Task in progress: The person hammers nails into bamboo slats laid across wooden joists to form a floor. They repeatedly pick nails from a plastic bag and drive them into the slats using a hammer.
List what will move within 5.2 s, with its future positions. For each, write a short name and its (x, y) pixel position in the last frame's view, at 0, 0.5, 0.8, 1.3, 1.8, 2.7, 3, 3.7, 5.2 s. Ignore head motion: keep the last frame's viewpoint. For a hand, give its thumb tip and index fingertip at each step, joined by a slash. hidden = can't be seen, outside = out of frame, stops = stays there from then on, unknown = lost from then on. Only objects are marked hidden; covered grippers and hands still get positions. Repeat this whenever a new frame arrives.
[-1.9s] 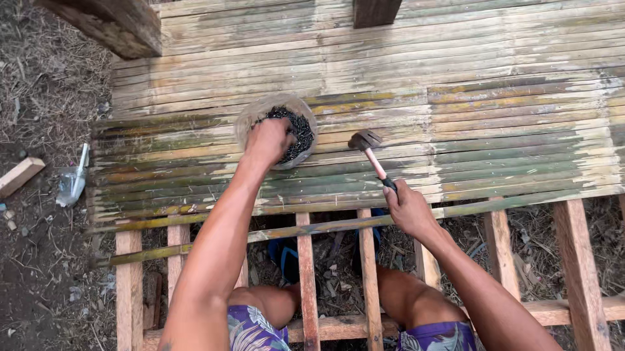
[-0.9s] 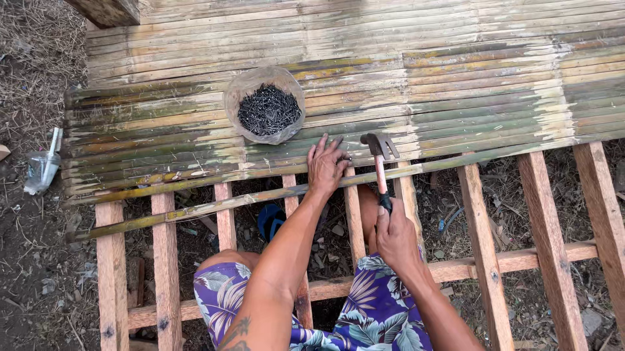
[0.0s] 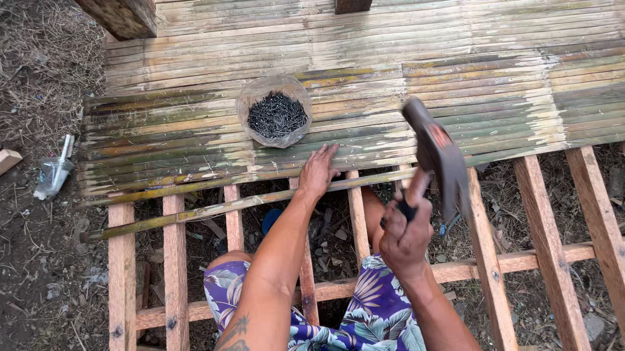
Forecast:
claw hammer: (428, 166) (346, 171) (326, 164) (322, 174) (312, 184) (311, 177) (302, 195) (312, 189) (245, 202)
yellow-green bamboo slat: (352, 166) (339, 175) (339, 175) (339, 175) (337, 173) (338, 172) (337, 171) (340, 178) (277, 184)
left hand: (337, 175)/(335, 145) (305, 130)/(311, 123) (282, 129)/(285, 128) (267, 138)/(267, 129) (284, 181)/(281, 174) (271, 187)/(272, 177) (269, 186)/(268, 182) (278, 159)/(278, 152) (191, 190)/(192, 185)
right hand: (392, 213)/(394, 205) (351, 200)/(358, 203) (334, 193)/(343, 192) (331, 204)/(337, 202) (322, 216)/(329, 216) (327, 216)/(333, 217) (319, 217)/(326, 211) (323, 213)/(330, 215) (263, 228)/(271, 222)

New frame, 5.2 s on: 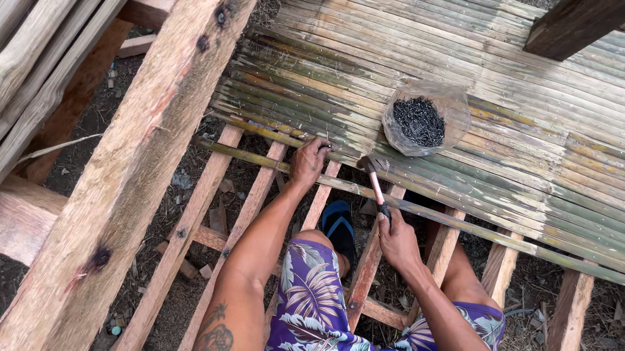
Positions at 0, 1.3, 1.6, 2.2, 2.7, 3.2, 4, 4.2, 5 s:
claw hammer: (375, 183) (331, 140) (309, 127) (310, 136) (341, 142) (415, 192) (411, 190) (400, 182) (407, 183)
yellow-green bamboo slat: (403, 182) (411, 183) (406, 179) (404, 175) (409, 177) (477, 206) (477, 206) (465, 207) (457, 209)
left hand: (326, 148)/(328, 144) (282, 134)/(282, 130) (273, 127)/(273, 121) (277, 129)/(277, 128) (285, 130)/(288, 126) (433, 138)/(435, 135) (367, 129)/(370, 122) (344, 149)/(345, 144) (317, 160)/(329, 154)
right hand: (382, 215)/(387, 213) (340, 170)/(346, 173) (321, 158)/(328, 161) (323, 160)/(330, 164) (353, 175)/(363, 179) (425, 222)/(430, 224) (418, 220)/(422, 224) (404, 214)/(408, 218) (385, 200)/(385, 202)

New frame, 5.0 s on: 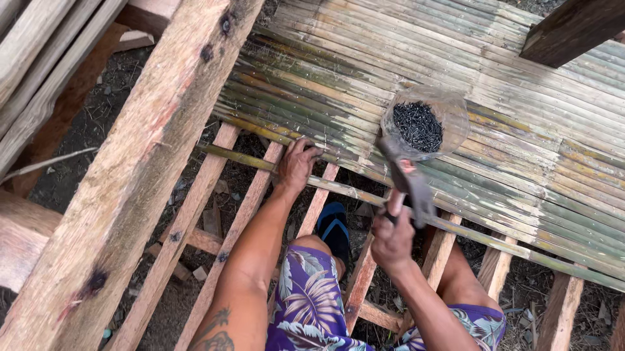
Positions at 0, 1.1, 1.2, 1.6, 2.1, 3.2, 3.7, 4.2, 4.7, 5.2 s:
claw hammer: (402, 185) (373, 176) (378, 169) (387, 175) (395, 182) (276, 119) (269, 125) (270, 129) (347, 127) (511, 191)
yellow-green bamboo slat: (449, 208) (456, 208) (454, 202) (463, 204) (463, 204) (402, 176) (398, 179) (408, 182) (456, 206) (456, 206)
left hand: (308, 157)/(320, 152) (317, 157)/(324, 150) (325, 148)/(325, 144) (425, 126)/(424, 122) (418, 114)/(412, 114) (237, 123)/(236, 119) (238, 126)/(236, 119) (240, 126)/(239, 117) (297, 106)/(301, 92) (426, 128)/(423, 129)
right hand: (380, 203)/(379, 204) (378, 197)/(385, 197) (387, 201)/(394, 203) (401, 199)/(402, 198) (401, 198)/(404, 204) (294, 150)/(296, 141) (266, 126)/(269, 119) (268, 139)/(273, 135) (356, 158)/(360, 150) (500, 229)/(500, 224)

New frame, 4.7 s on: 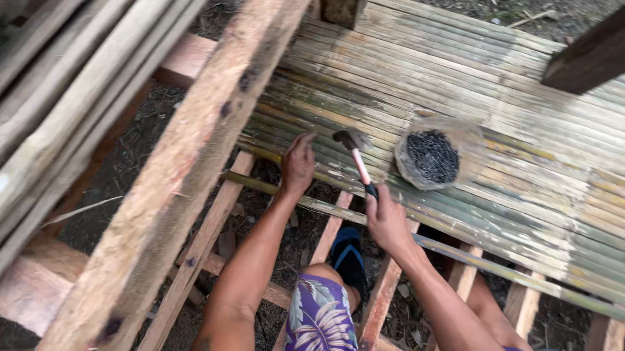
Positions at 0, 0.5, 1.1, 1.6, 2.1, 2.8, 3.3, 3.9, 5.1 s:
claw hammer: (359, 164) (537, 234) (577, 294) outside outside outside outside (592, 298) (569, 298)
long green bamboo slat: (459, 255) (459, 255) (459, 255) (459, 255) (446, 253) (447, 245) (448, 255) (484, 254) (484, 254)
left hand: (310, 142)/(314, 128) (441, 162)/(438, 162) (477, 158)/(476, 149) outside (623, 313)/outside (585, 287)/(613, 272) (581, 286)/(612, 273) (540, 217)/(549, 207) (515, 205)/(524, 200)
right hand: (369, 196)/(373, 187) (526, 276)/(525, 270) (562, 331)/(556, 323) outside outside outside outside (580, 330)/(577, 335) (565, 332)/(563, 338)

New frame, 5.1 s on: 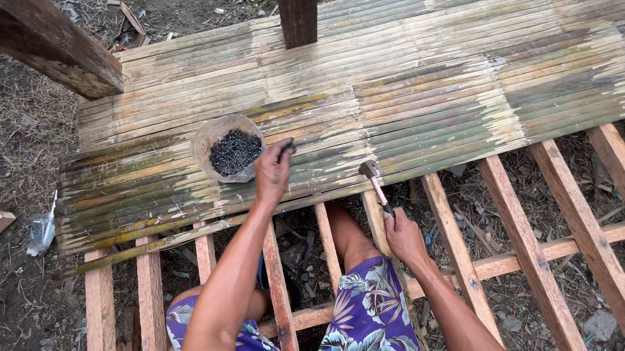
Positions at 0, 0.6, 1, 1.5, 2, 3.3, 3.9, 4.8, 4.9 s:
claw hammer: (377, 188) (398, 196) (384, 196) (386, 189) (393, 177) (330, 173) (347, 197) (330, 192) (342, 194)
left hand: (290, 150)/(294, 143) (365, 181)/(364, 176) (363, 184)/(362, 176) (352, 185)/(348, 158) (353, 186)/(349, 160) (252, 152)/(246, 150) (313, 191)/(311, 185) (305, 202)/(297, 174) (305, 203)/(297, 174)
right hand: (386, 213)/(392, 218) (403, 223)/(406, 223) (396, 222)/(401, 227) (399, 212)/(402, 220) (402, 207)/(405, 212) (340, 194)/(350, 197) (361, 219)/(369, 221) (350, 215)/(357, 213) (355, 216)/(357, 212)

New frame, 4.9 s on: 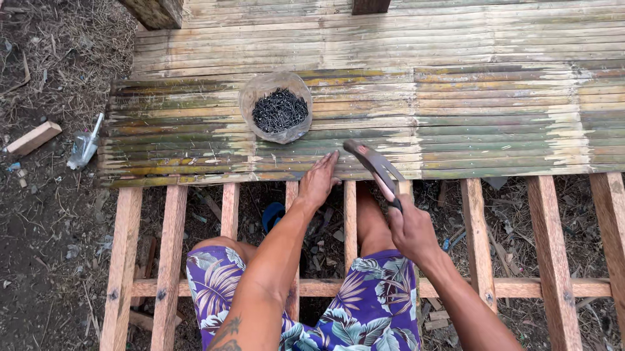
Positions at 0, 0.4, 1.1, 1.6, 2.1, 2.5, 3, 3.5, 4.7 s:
claw hammer: (381, 178) (394, 188) (342, 154) (336, 155) (328, 180) (326, 182) (314, 181) (309, 174) (323, 174)
left hand: (337, 180)/(335, 149) (336, 181)/(334, 151) (301, 110)/(303, 101) (294, 103)/(290, 94) (277, 147)/(268, 137) (291, 170)/(287, 165) (293, 177)/(289, 165) (275, 174)/(277, 160) (296, 112)/(299, 104)
right hand: (390, 204)/(392, 200) (392, 206)/(396, 194) (352, 176)/(361, 180) (345, 177)/(354, 181) (339, 204)/(348, 208) (336, 206)/(346, 212) (328, 204)/(337, 207) (324, 204)/(331, 203) (330, 199)/(336, 202)

